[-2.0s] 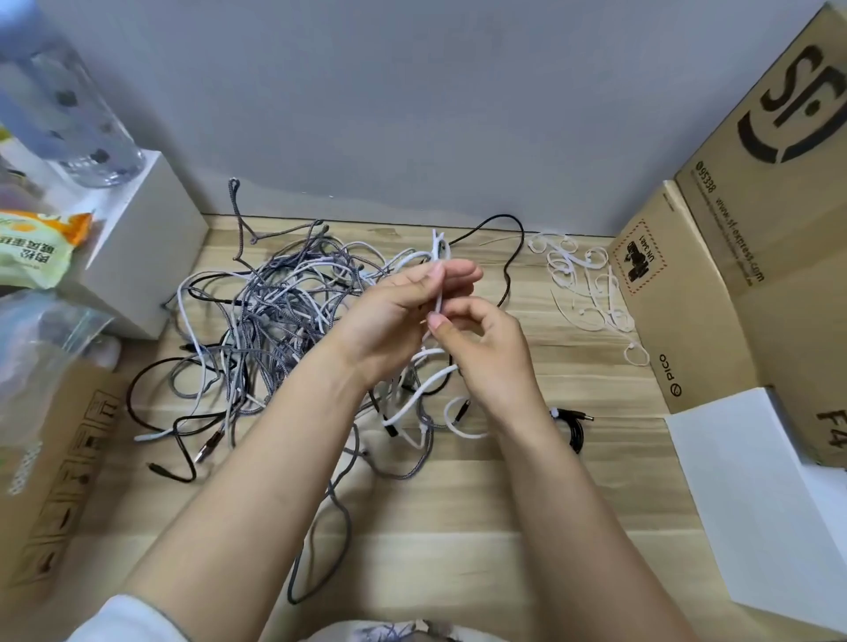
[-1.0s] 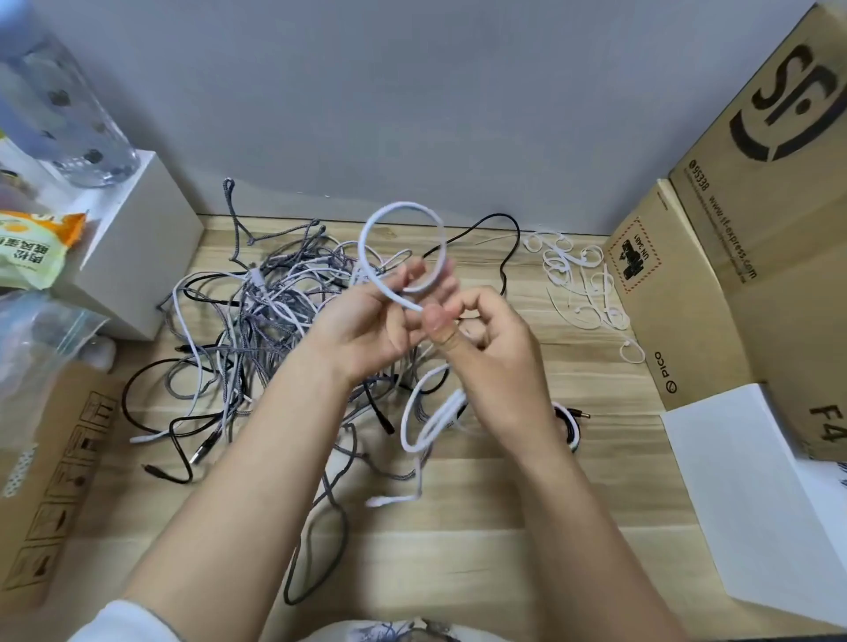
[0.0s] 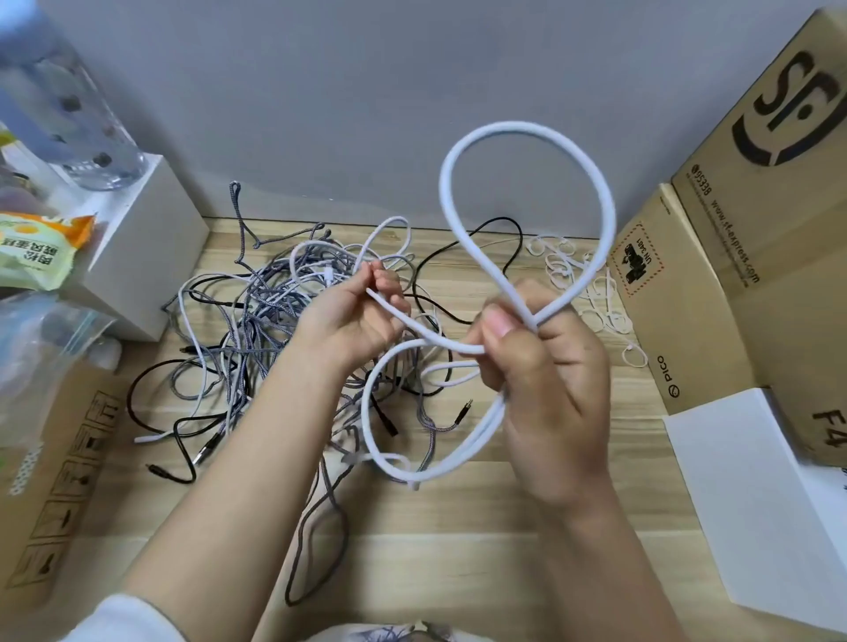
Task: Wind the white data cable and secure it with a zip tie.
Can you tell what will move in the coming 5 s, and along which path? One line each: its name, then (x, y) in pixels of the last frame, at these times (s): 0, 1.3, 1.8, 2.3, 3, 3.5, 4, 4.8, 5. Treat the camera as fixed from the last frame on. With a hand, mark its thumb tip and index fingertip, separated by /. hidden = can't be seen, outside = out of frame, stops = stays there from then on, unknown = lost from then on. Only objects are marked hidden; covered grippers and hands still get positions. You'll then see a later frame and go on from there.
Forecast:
white data cable: (496, 324) (437, 360) (529, 338) (510, 334) (499, 369) (483, 426) (514, 439) (464, 492) (454, 525)
left hand: (377, 264)/(380, 267) (419, 273)/(456, 294) (373, 272)/(388, 277) (469, 317)/(492, 327) (427, 296)/(447, 301) (454, 417)/(462, 391) (396, 474)/(409, 429) (424, 412)/(429, 416) (429, 424)/(427, 430)
right hand: (486, 320)/(475, 347) (452, 322)/(463, 354) (505, 318)/(519, 350) (464, 313)/(460, 307) (487, 320)/(479, 332) (455, 406)/(468, 430) (494, 395)/(500, 430) (428, 489)/(425, 480) (457, 538)/(460, 439)

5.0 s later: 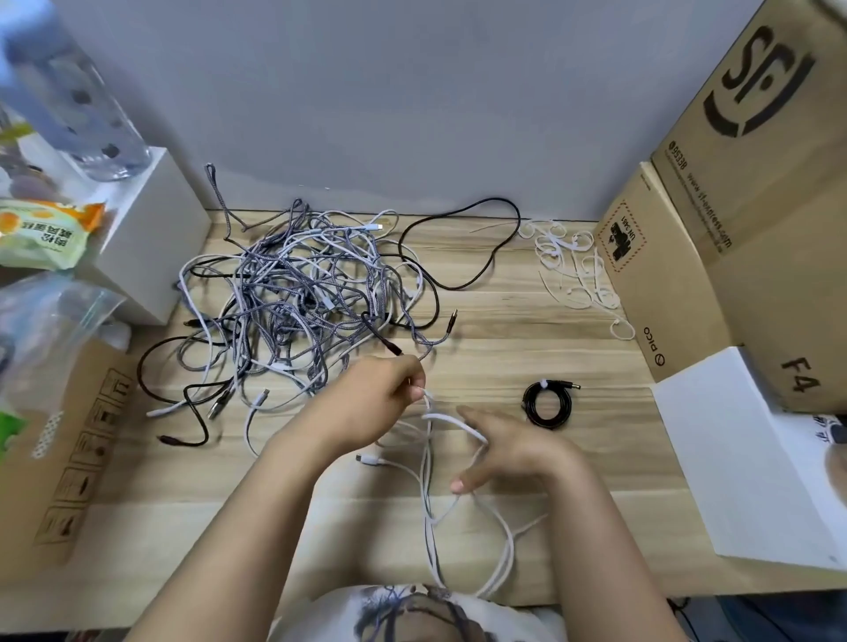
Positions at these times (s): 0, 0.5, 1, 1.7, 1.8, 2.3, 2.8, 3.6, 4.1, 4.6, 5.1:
white data cable: (447, 477) (455, 465) (447, 481) (452, 456) (451, 454) (435, 468) (420, 445) (392, 333) (404, 339) (419, 340) (389, 321)
left hand: (421, 382)/(419, 387) (417, 320)/(393, 356) (403, 298)/(429, 275) (451, 359)/(474, 390) (444, 337)/(482, 376) (404, 276)/(437, 263) (447, 329)/(451, 379) (407, 283)/(451, 258) (419, 321)/(441, 315) (427, 316)/(435, 361) (382, 264)/(418, 249)
right hand: (450, 489)/(454, 404) (438, 344)/(425, 360) (388, 379)/(397, 410) (425, 345)/(447, 357) (433, 324)/(447, 341) (396, 368)/(393, 400) (411, 357)/(406, 393) (394, 365)/(395, 393) (389, 385)/(403, 414) (448, 309)/(453, 361) (400, 379)/(406, 411)

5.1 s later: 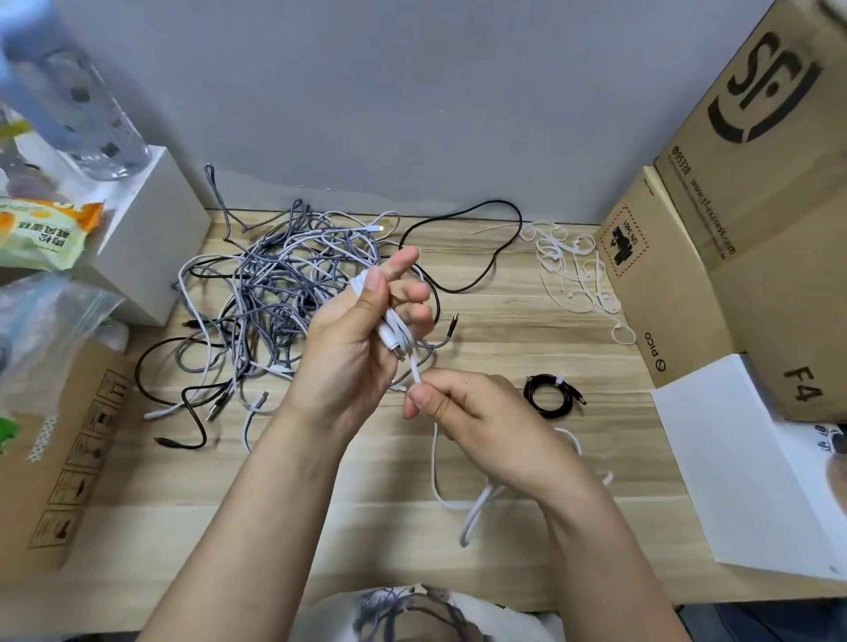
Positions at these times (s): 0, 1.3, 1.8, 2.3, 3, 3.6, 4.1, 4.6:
white data cable: (390, 328) (391, 323) (432, 354) (412, 327) (408, 326) (423, 349) (411, 344) (367, 319)
left hand: (384, 271)/(420, 256) (397, 289)/(402, 262) (452, 365)/(453, 377) (433, 352)/(429, 363) (424, 331)/(423, 357) (440, 363)/(437, 383) (431, 355)/(411, 381) (335, 261)/(318, 310)
right hand: (401, 387)/(407, 420) (423, 414)/(430, 427) (500, 345)/(483, 351) (434, 363)/(451, 406) (452, 363)/(447, 407) (452, 351)/(447, 360) (502, 302)/(509, 369) (486, 308)/(520, 359)

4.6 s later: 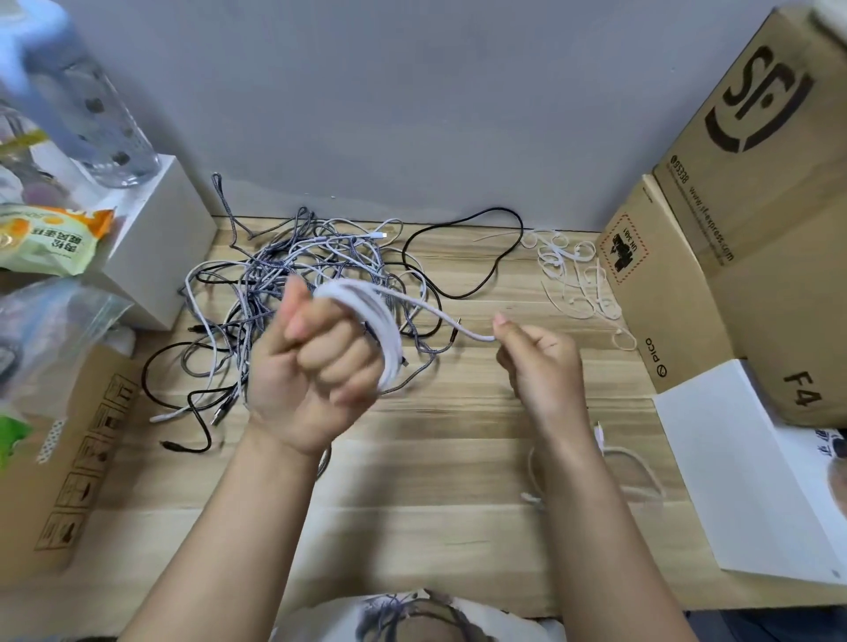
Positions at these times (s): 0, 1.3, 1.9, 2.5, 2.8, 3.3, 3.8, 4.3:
white data cable: (373, 322) (392, 280) (428, 326) (406, 283) (418, 316) (430, 397) (416, 302) (407, 320)
left hand: (344, 265)/(327, 313) (360, 230)/(380, 246) (460, 326)/(462, 361) (385, 251)/(413, 262) (446, 287)/(470, 285) (449, 358)/(469, 433) (405, 255)/(464, 263) (441, 314)/(460, 328)
right hand: (489, 312)/(523, 362) (441, 343)/(444, 389) (430, 377)/(434, 384) (441, 355)/(440, 393) (419, 382)/(422, 387) (450, 356)/(444, 353) (436, 361)/(431, 386) (410, 405)/(423, 416)

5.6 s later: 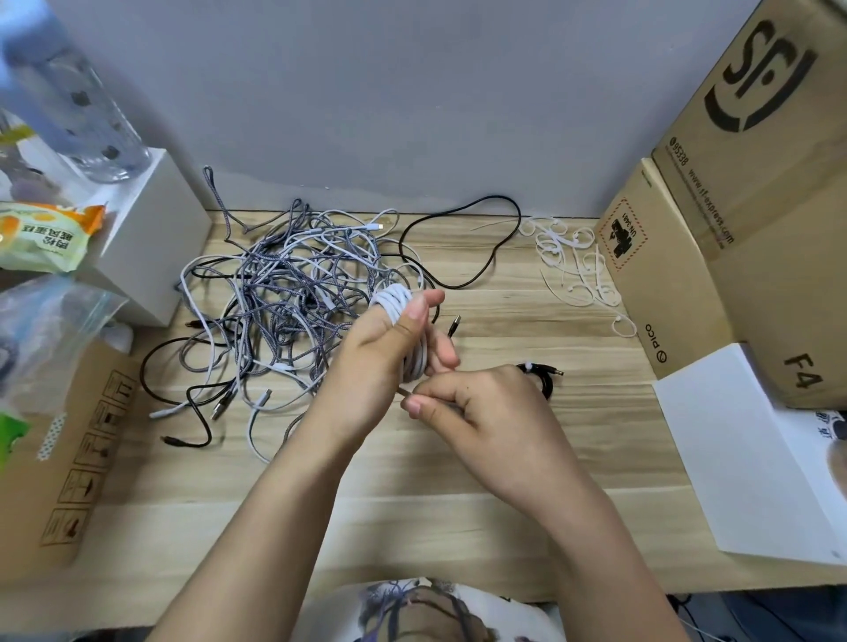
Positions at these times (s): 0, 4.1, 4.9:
white data cable: (404, 324) (525, 315) (479, 299)
small curled white tie: (623, 326) (623, 326) (612, 251)
left hand: (424, 299)/(452, 301) (528, 292)/(531, 323) (451, 268)/(480, 287)
right hand: (406, 396)/(410, 402) (562, 260)/(525, 299) (603, 283)/(593, 270)

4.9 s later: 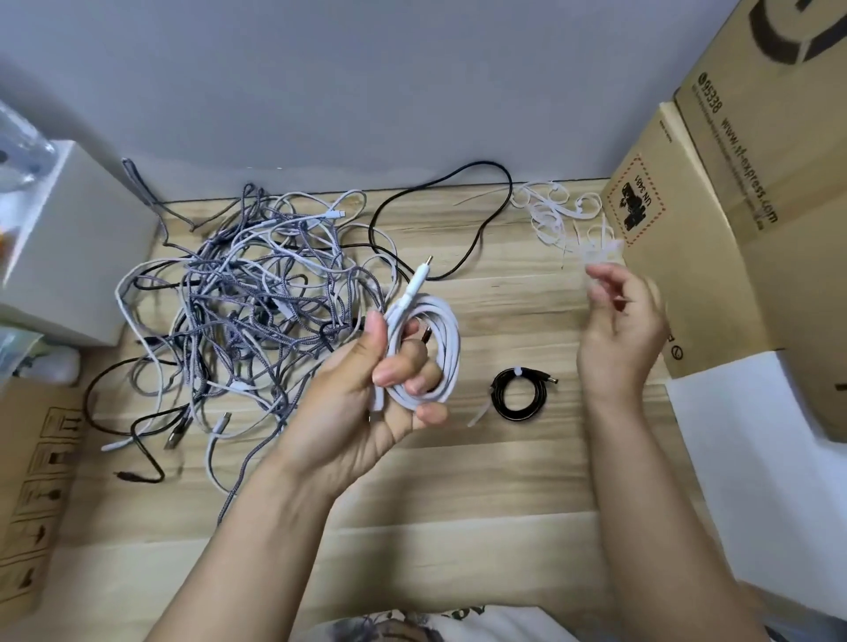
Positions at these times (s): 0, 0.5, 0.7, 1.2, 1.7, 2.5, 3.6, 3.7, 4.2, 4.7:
white data cable: (421, 344) (354, 377) (339, 389) (341, 387) (341, 376) (387, 397) (364, 399) (363, 398) (359, 395) (355, 391)
translucent white zip tie: (598, 254) (452, 310) (450, 346) (520, 308) (410, 313) (328, 401) (369, 445) (367, 431) (262, 442) (290, 410)
small curled white tie: (609, 254) (510, 334) (441, 389) (424, 381) stops
left hand: (384, 303)/(420, 331) (329, 363)/(345, 384) (322, 374)/(336, 400) (324, 370)/(345, 396) (332, 360)/(342, 374) (398, 420)/(384, 403) (365, 410)/(372, 427) (367, 409)/(365, 446) (380, 439)/(416, 424) (360, 382)/(357, 434)
right hand: (601, 286)/(588, 268) (476, 332)/(458, 333) (489, 339)/(465, 334) (572, 285)/(542, 276) (445, 312)/(443, 301) (399, 406)/(380, 415) (388, 442)/(373, 445) (385, 432)/(368, 450) (274, 493)/(305, 448) (332, 447)/(332, 493)

